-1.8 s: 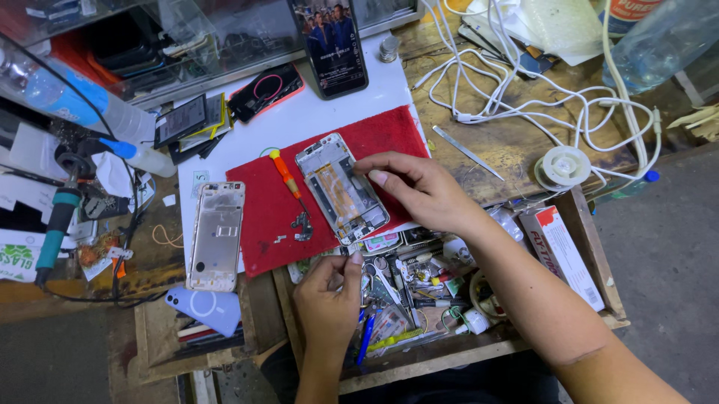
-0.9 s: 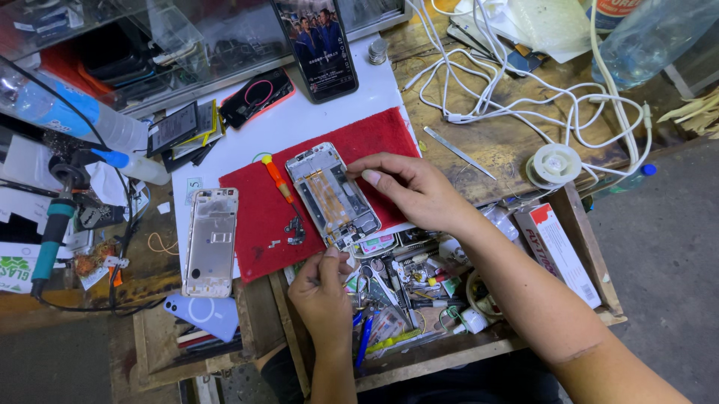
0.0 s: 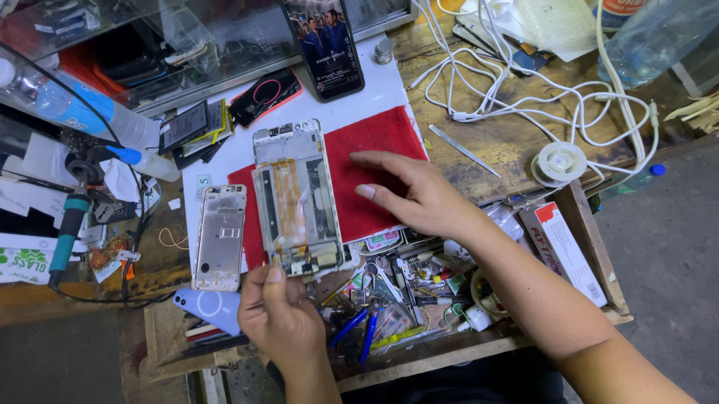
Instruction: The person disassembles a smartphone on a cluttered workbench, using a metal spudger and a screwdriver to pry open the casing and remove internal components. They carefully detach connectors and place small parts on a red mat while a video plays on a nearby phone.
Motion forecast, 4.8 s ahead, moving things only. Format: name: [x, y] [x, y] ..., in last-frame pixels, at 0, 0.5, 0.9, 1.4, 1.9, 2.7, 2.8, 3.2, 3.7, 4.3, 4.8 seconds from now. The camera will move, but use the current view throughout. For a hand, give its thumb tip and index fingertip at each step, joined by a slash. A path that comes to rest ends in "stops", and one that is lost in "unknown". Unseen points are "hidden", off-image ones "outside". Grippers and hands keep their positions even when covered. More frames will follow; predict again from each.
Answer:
opened smartphone chassis with orange flex cable: [298, 202] [421, 342] [416, 368] [414, 353] [430, 362] [443, 379] [443, 384] [446, 387] [442, 388] [434, 383] [436, 387]
flat metal spudger: hidden hidden hidden hidden [310, 370] [325, 370] [329, 371] [337, 378] [342, 391] outside [341, 359]
small black speaker module: hidden hidden [386, 351] [390, 336] [408, 343] [418, 356] [418, 363] [420, 365] [420, 358] [414, 353] [415, 350]
left hand: [276, 272]/[281, 273] [352, 325]/[353, 331] [354, 294]/[371, 305] [348, 334]/[360, 338] [333, 350]/[333, 341] [343, 365]/[337, 354] [346, 366]/[337, 357] [371, 370]/[350, 361] [380, 372]/[349, 367] [384, 364]/[358, 369] [368, 352]/[355, 350]
right hand: [366, 191]/[356, 155] [458, 289]/[419, 264] [423, 374]/[408, 360] [422, 362]/[413, 349] [449, 344]/[423, 334] [443, 373]/[433, 359] [445, 380]/[434, 366] [446, 377]/[434, 362] [444, 376]/[431, 361] [434, 374]/[424, 364] [437, 370]/[425, 359]

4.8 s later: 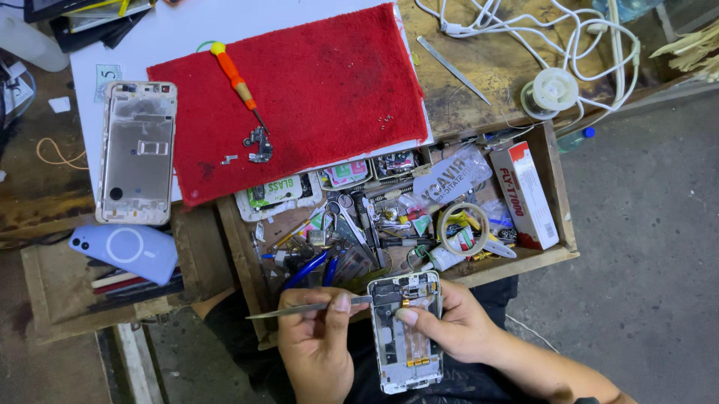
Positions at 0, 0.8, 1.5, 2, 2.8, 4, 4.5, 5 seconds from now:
opened smartphone chassis with orange flex cable: [407, 331] [408, 311] [401, 332] [412, 338] [412, 330] [422, 346] [418, 345] [415, 345]
flat metal spudger: [310, 307] [369, 354] [322, 293] [306, 306] [314, 315] [354, 298] [345, 285] [305, 291]
small black speaker module: [386, 295] [394, 289] [393, 287] [392, 290] [392, 299] [391, 324] [387, 324] [383, 323]
left hand: [342, 299]/[327, 297] [381, 307]/[370, 310] [350, 288]/[343, 286] [334, 299]/[330, 292] [347, 307]/[344, 297] [379, 309]/[376, 300] [365, 293]/[363, 288] [315, 308]/[306, 279]
right hand: [408, 315]/[396, 304] [397, 310]/[390, 283] [394, 307]/[388, 296] [400, 311]/[383, 299] [401, 320]/[387, 310] [399, 343]/[397, 338] [399, 343]/[412, 339] [395, 342]/[397, 338]

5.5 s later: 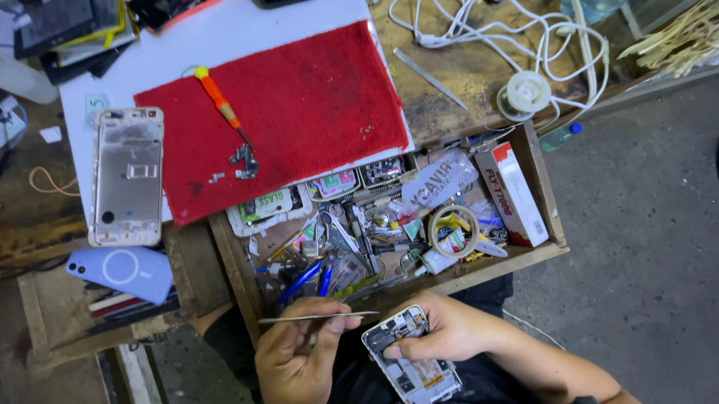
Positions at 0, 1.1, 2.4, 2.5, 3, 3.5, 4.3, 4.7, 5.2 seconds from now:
flat metal spudger: [318, 318] [344, 339] [349, 339] [348, 339] [345, 334] [342, 331] [341, 302] [355, 329] [374, 366]
left hand: [331, 317]/[331, 304] [376, 333]/[363, 325] [379, 336]/[369, 329] [381, 337]/[370, 332] [383, 340]/[370, 336] [379, 339]/[373, 335] [375, 327]/[366, 324] [369, 331]/[366, 307] [386, 359]/[377, 352]
right hand: [392, 354]/[395, 349] [396, 356]/[382, 349] [400, 357]/[382, 347] [401, 355]/[384, 346] [401, 357]/[386, 347] [399, 371]/[390, 360] [394, 369]/[393, 363] [396, 357]/[383, 339] [405, 351]/[383, 333]

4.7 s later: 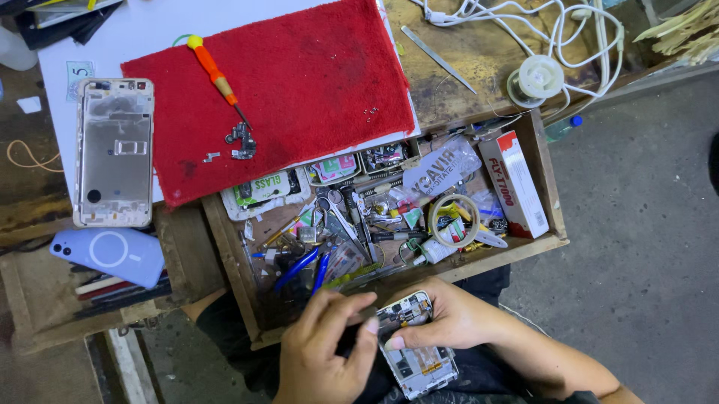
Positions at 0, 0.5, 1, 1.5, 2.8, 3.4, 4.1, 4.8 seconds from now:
opened smartphone chassis with orange flex cable: [416, 346] [412, 344] [415, 345] [409, 340] [408, 333] [406, 332] [389, 326] [402, 334]
flat metal spudger: [353, 319] [372, 357] [376, 363] [371, 342] [148, 206] [156, 150] [271, 284] [281, 318]
small black speaker module: [389, 323] [389, 330] [391, 332] [386, 318] [188, 163] [188, 125] stops
left hand: [368, 322]/[366, 297] [384, 350]/[376, 342] [389, 350]/[380, 333] [383, 329]/[373, 314] [182, 170]/[173, 167] [175, 134]/[165, 130] [273, 288]/[254, 260] [302, 316]/[304, 306]
right hand: [394, 348]/[382, 329] [403, 341]/[381, 323] [403, 345]/[381, 328] [416, 273]/[361, 291] [405, 264]/[357, 285] [406, 264]/[357, 285] [378, 316]/[360, 302] [390, 309]/[363, 307]

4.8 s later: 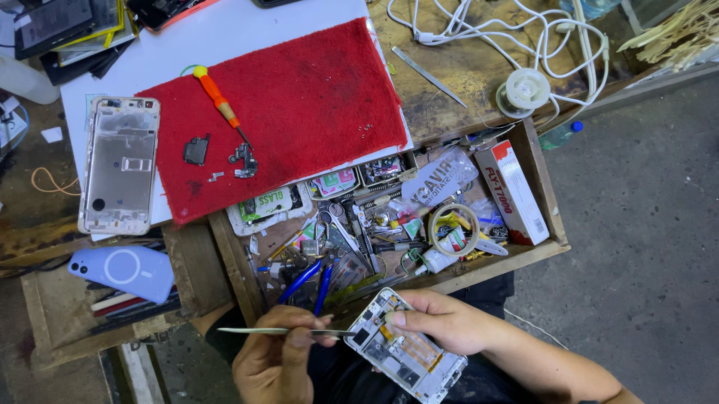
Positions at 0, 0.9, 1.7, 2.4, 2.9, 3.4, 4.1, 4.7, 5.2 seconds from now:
opened smartphone chassis with orange flex cable: [406, 346] [415, 376] [412, 367] [414, 361] stops
flat metal spudger: [285, 331] hidden [311, 315] [326, 340] [329, 338] [331, 336] [332, 339] [330, 341] [332, 346]
left hand: [305, 329]/[307, 319] [381, 346]/[380, 331] [325, 301]/[342, 308] [344, 333]/[348, 329] [345, 329]/[350, 328] [351, 328]/[352, 325] [354, 336]/[353, 330] stops
right hand: [393, 320]/[366, 319] [392, 362]/[389, 373] [390, 351]/[391, 365] [394, 334]/[376, 345] [395, 334]/[376, 343] [397, 334]/[377, 343] [397, 332]/[388, 346] [397, 331]/[385, 344] [396, 331]/[378, 341]

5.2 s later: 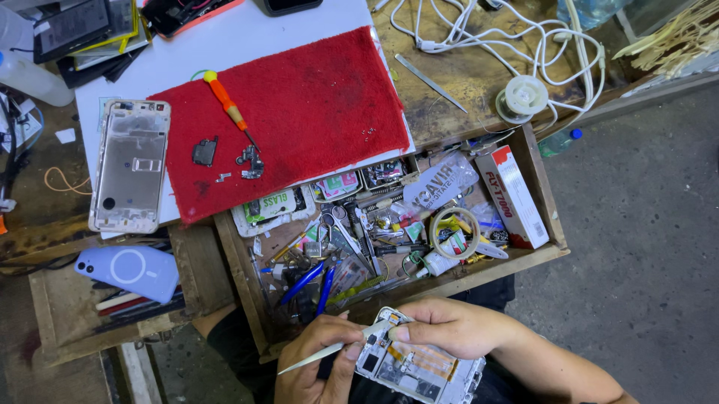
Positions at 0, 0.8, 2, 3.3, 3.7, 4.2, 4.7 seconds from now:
opened smartphone chassis with orange flex cable: [420, 360] [423, 360] [416, 361] [418, 358] [415, 350] [400, 324] [379, 290]
flat metal spudger: [335, 347] [342, 349] [332, 336] [319, 331] [316, 325] [285, 323] [287, 306]
left hand: [357, 342]/[356, 335] [361, 343]/[361, 335] [351, 337]/[352, 328] [337, 329]/[339, 317] [330, 321]/[333, 312] [302, 296]/[299, 289] [304, 283]/[299, 278]
right hand: [398, 334]/[381, 343] [397, 333]/[374, 340] [395, 335]/[370, 340] [416, 311]/[396, 316] [416, 298]/[398, 310] [405, 266]/[378, 284] [390, 254]/[375, 249]

